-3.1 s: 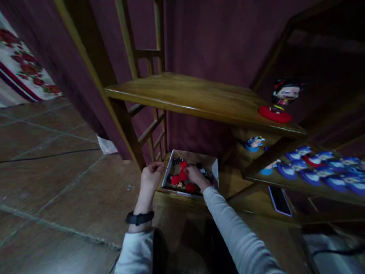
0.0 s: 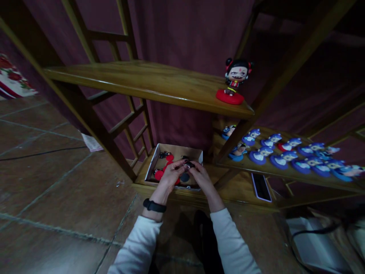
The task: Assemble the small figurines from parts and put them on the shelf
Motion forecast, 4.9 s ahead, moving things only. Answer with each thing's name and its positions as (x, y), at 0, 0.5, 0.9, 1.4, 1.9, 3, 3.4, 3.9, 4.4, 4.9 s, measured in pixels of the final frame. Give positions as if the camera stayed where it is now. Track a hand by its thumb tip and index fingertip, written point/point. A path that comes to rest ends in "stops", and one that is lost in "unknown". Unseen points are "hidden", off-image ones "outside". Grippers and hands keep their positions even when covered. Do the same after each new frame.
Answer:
small black-haired figurine in dark outfit: (190, 165) (185, 169) (191, 166) (189, 167) (187, 168) (183, 168) (183, 170) (180, 170) (180, 174) (182, 172)
round black figurine base: (186, 167) (179, 167) (179, 168) (179, 170) (180, 171) (182, 172) (181, 174) stops
left hand: (190, 167)/(189, 162) (181, 169)/(180, 170) (180, 171)/(181, 169) (182, 170)/(182, 170) (183, 172)/(182, 173) (181, 169)/(180, 169) (182, 170)/(180, 171) (181, 174)/(178, 174) (179, 172)/(176, 171) (185, 173)/(181, 171)
right hand: (189, 168)/(187, 163) (181, 174)/(181, 169) (186, 169)/(189, 164) (185, 169)/(186, 164) (185, 171)/(184, 166) (186, 170)/(187, 166) (183, 172)/(185, 171) (181, 175)/(183, 174) (184, 172)/(184, 169) (184, 172)/(183, 169)

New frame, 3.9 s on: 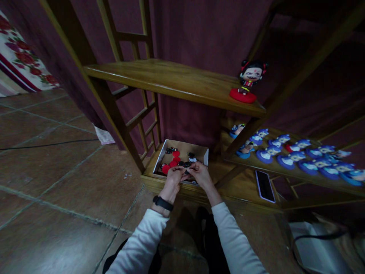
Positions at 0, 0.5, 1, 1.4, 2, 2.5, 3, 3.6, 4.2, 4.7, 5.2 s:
small black-haired figurine in dark outfit: (186, 165) (186, 169) (189, 167) (190, 168) (194, 177) (203, 205) (203, 216) (195, 220) (197, 226) stops
round black figurine base: (185, 170) (185, 171) (186, 169) (187, 171) (189, 179) (199, 210) (199, 222) (194, 227) (196, 235) (193, 225) (191, 226)
left hand: (187, 169)/(185, 169) (185, 167)/(183, 166) (192, 168)/(188, 166) (192, 169)/(187, 169) (191, 180)/(191, 174) (199, 220)/(199, 201) (198, 231)/(200, 212) (199, 232)/(195, 225) (201, 242)/(196, 226) (199, 239)/(193, 220) (194, 232)/(192, 222)
right hand: (188, 170)/(190, 169) (191, 167)/(190, 164) (191, 167)/(190, 165) (190, 169)/(190, 167) (195, 181)/(196, 174) (205, 213)/(206, 204) (204, 223)/(207, 211) (199, 228)/(201, 217) (198, 238)/(199, 226) (196, 235)/(197, 219) (194, 238)/(196, 223)

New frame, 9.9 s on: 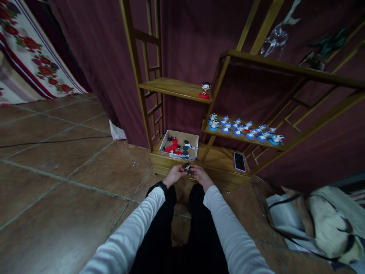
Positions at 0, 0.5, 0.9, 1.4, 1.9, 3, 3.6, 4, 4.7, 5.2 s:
left hand: (188, 174)/(187, 172) (186, 170)/(182, 167) (184, 167)/(183, 167) (181, 169)/(180, 167) (184, 169)/(182, 167) (184, 168)/(184, 167) (187, 173)/(188, 167) stops

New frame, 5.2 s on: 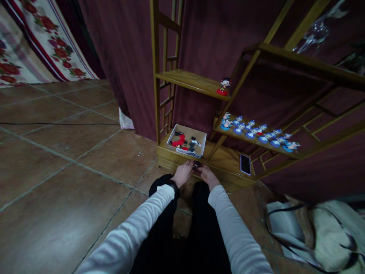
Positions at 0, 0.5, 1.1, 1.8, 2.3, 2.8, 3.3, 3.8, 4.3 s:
left hand: (193, 171)/(194, 163) (192, 167)/(194, 164) (193, 164)/(192, 164) (192, 165)/(191, 164) (192, 164)/(191, 163) (191, 165)/(190, 163) (191, 164)/(191, 162) (195, 169)/(194, 162) (194, 168)/(192, 161)

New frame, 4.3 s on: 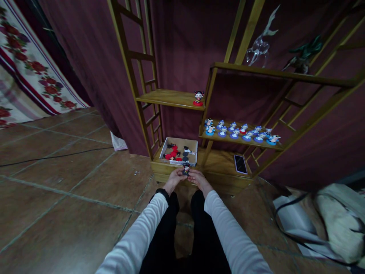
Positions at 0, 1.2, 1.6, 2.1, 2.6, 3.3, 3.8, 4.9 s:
small black-haired figurine in dark outfit: (186, 168) (185, 167) (186, 170) (185, 171) (184, 172) (186, 169) (188, 172) (191, 175)

